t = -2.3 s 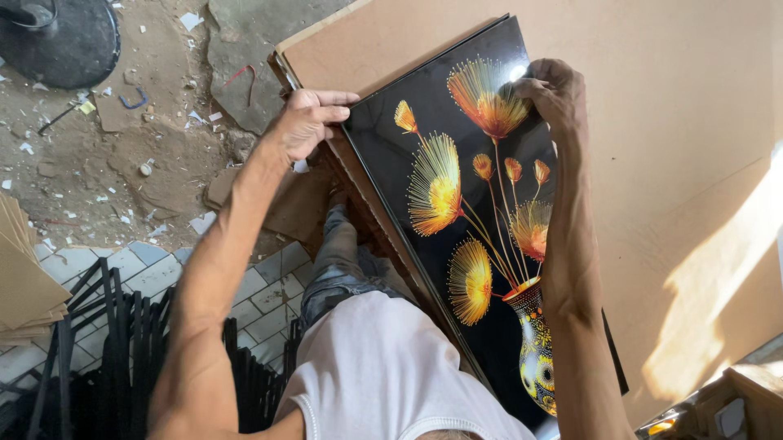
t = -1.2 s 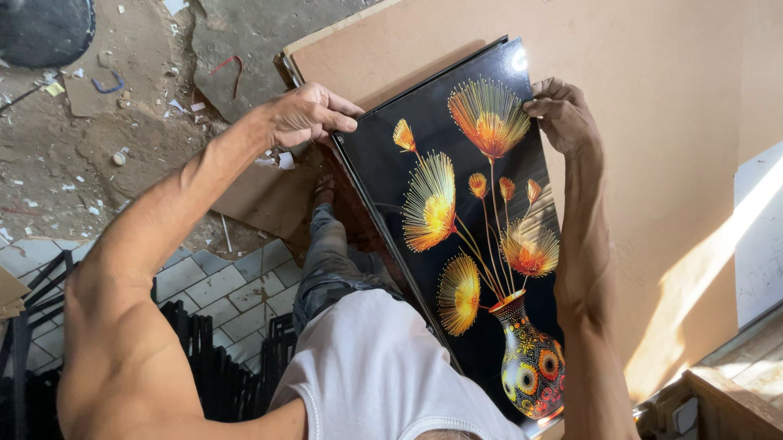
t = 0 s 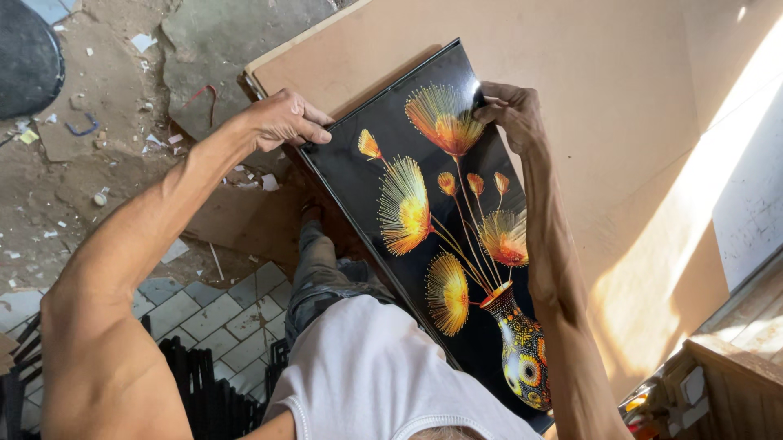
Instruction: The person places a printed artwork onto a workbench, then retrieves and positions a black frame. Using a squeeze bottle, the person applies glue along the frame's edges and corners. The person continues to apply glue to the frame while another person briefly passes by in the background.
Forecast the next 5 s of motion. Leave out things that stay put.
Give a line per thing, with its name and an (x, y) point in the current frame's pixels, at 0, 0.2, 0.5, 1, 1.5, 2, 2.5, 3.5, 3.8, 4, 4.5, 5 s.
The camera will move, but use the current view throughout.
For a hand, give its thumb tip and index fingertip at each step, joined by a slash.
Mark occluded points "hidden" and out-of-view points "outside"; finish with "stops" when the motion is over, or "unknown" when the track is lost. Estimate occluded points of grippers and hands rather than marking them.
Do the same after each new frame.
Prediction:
framed vase and flowers artwork: (475, 269) (475, 268) (473, 267) (471, 272) (509, 247) (542, 218) (504, 230) (489, 222) (488, 202) (487, 195) (463, 190) (381, 191)
left hand: (327, 140)/(337, 126) (326, 140)/(335, 126) (363, 116)/(354, 83) (347, 232)/(305, 194) (453, 173)/(408, 120) (504, 224)/(490, 159) (490, 204)/(493, 136) (296, 285)/(294, 260) (299, 307)/(305, 277) (305, 293)/(307, 260) (267, 282)/(269, 251) (88, 190)/(91, 143)
right hand: (481, 109)/(477, 85) (479, 112)/(472, 86) (477, 130)/(473, 96) (544, 287)/(558, 278) (567, 302)/(570, 307) (522, 301)/(519, 305) (421, 314)/(426, 326) (358, 332)/(361, 307) (342, 294)/(347, 278) (343, 284)/(350, 268) (397, 267)/(400, 257) (547, 323)/(549, 315)

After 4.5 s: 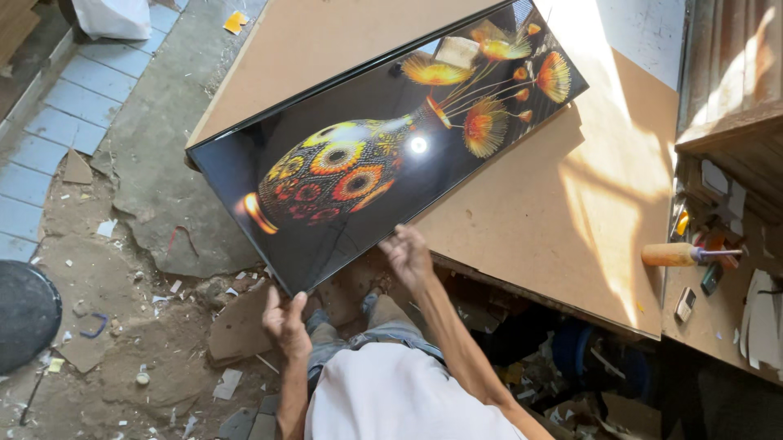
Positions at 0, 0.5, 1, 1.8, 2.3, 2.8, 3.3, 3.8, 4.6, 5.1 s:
framed vase and flowers artwork: (401, 132) (399, 161) (462, 144) (464, 154) (460, 155) (464, 132) (500, 96) (501, 91) (502, 114) (509, 118)
left hand: (300, 295)/(288, 273) (120, 303)/(106, 270) (135, 257)/(130, 232) (105, 229)/(101, 207) (137, 219)/(133, 197) (127, 238)/(102, 222) (297, 253)/(291, 233) (334, 243)/(326, 223) (293, 234)/(277, 221) (349, 233)/(345, 232)
right hand: (396, 229)/(394, 221) (548, 203)/(545, 197) (557, 222)/(554, 216) (559, 232)/(556, 227) (554, 243)/(551, 242) (563, 222)/(560, 225) (426, 238)/(423, 239) (399, 235)/(405, 241) (381, 262)/(367, 261) (513, 236)/(511, 226)

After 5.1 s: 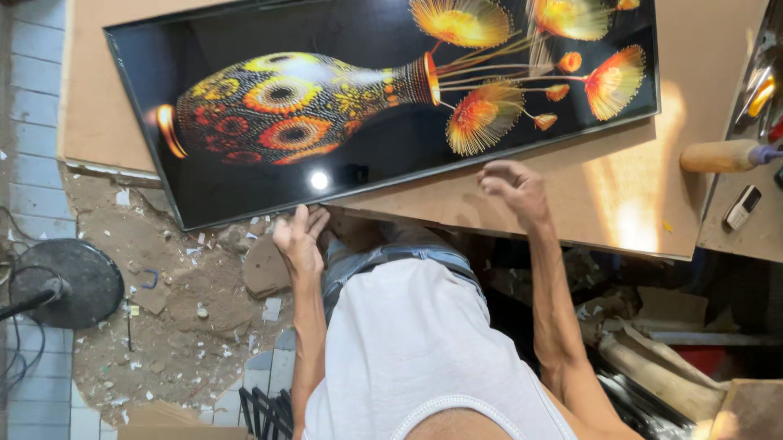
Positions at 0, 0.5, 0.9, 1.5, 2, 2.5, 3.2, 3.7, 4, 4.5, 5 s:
framed vase and flowers artwork: (398, 83) (408, 88) (319, 105) (218, 102) (213, 91) (303, 30) outside outside hidden hidden hidden
left hand: (302, 208)/(301, 204) (276, 204)/(265, 200) (161, 198)/(163, 206) (251, 194)/(246, 189) (254, 192)/(238, 184) (324, 125)/(289, 135) (370, 109)/(365, 98) (384, 191)/(389, 190) (416, 240)/(417, 239) (426, 316)/(429, 310) (455, 399)/(453, 378)
right hand: (487, 180)/(485, 168) (557, 111)/(565, 95) (482, 80)/(487, 56) (372, 59)/(376, 31) (383, 67)/(370, 33) (505, 95)/(533, 58) (476, 131)/(477, 108) (437, 282)/(445, 273) (459, 400)/(478, 401) outside (455, 416)/(463, 403)

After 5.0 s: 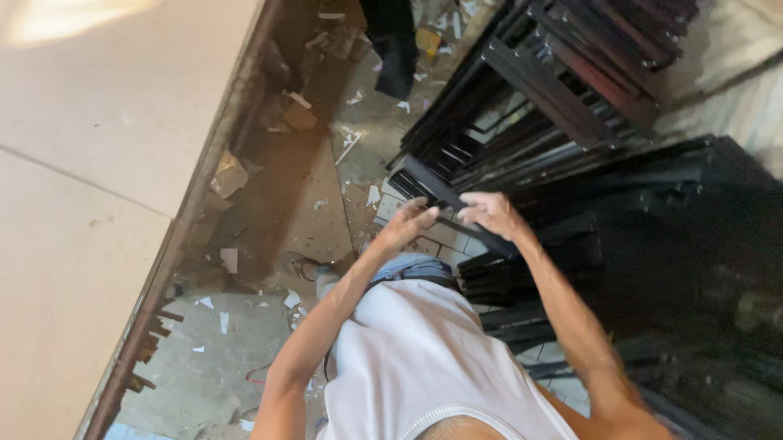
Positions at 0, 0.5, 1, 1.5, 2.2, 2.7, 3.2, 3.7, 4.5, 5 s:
empty black rectangular frame: (450, 222) (443, 218) (296, 210) (89, 291) (111, 251) (90, 215) (47, 245) outside outside outside
left hand: (435, 212)/(427, 203) (506, 197)/(487, 149) (145, 365)/(138, 226) outside (204, 327)/(165, 327) (163, 292)/(145, 300) (52, 415)/outside (44, 415)/outside (54, 408)/outside (56, 405)/outside
right hand: (466, 212)/(463, 197) (430, 221)/(421, 230) (328, 184)/(321, 185) (313, 147)/(311, 141) outside outside outside outside (4, 404)/outside outside

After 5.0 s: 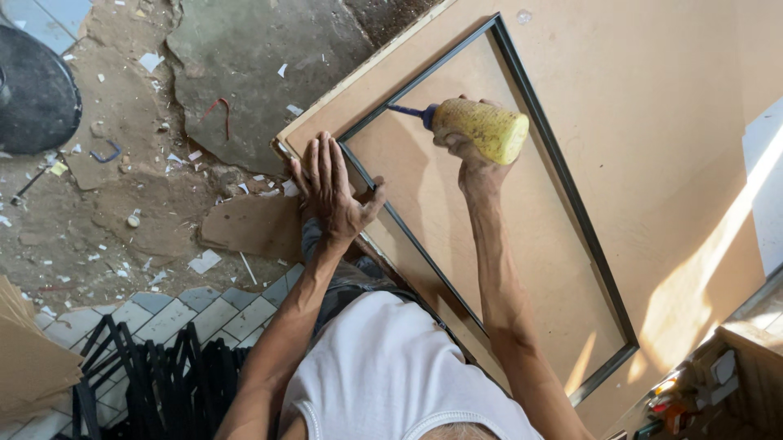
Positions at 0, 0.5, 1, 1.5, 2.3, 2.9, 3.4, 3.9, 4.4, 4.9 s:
empty black rectangular frame: (489, 230) (530, 216) (549, 276) (527, 259) (475, 224) (472, 230) (477, 236) (483, 243) (491, 252) (531, 276)
yellow glue squeeze bottle with blue nozzle: (477, 128) (571, 53) (544, 112) (596, 235) (659, 388) (616, 397) outside (555, 377) (476, 254) (368, 114)
left hand: (383, 179)/(331, 138) (385, 184)/(330, 139) (385, 174)/(321, 125) (363, 151)/(300, 101) (346, 154)/(277, 90) (339, 163)/(277, 111) unknown
right hand: (452, 139)/(485, 101) (554, 48)/(562, 35) (514, 106)/(564, 84) (576, 219)/(609, 220) (647, 369)/(652, 367) (606, 375)/(626, 384) (548, 428)/(573, 436) (537, 382)/(557, 369) (465, 266)/(478, 238) (379, 127)/(387, 99)

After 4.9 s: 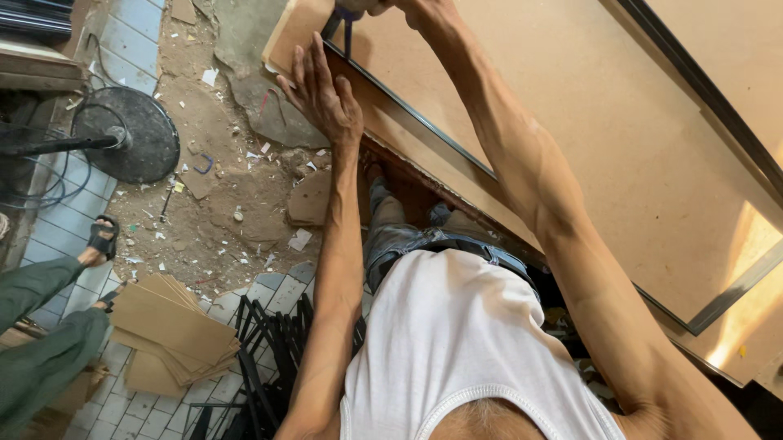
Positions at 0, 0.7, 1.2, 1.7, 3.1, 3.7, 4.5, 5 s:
empty black rectangular frame: (581, 110) (589, 111) (634, 156) (648, 172) outside stops
yellow glue squeeze bottle with blue nozzle: (352, 7) (602, 191) (739, 330) (753, 336) (699, 263) (752, 312) (760, 319) (760, 319)
left hand: (340, 69)/(313, 30) (324, 57)/(299, 16) (462, 177)/(474, 133) (481, 190)/(489, 180) (444, 105)/(427, 72) (443, 99)/(436, 86) (446, 105)/(441, 92) (445, 109)/(439, 99)
right hand: (369, 17)/outside (579, 195)/(602, 167) (722, 325)/(727, 313) (766, 348)/(757, 318) (712, 263)/(696, 237) (768, 307)/(767, 273) (646, 176)/(642, 166) (604, 161)/(608, 151)

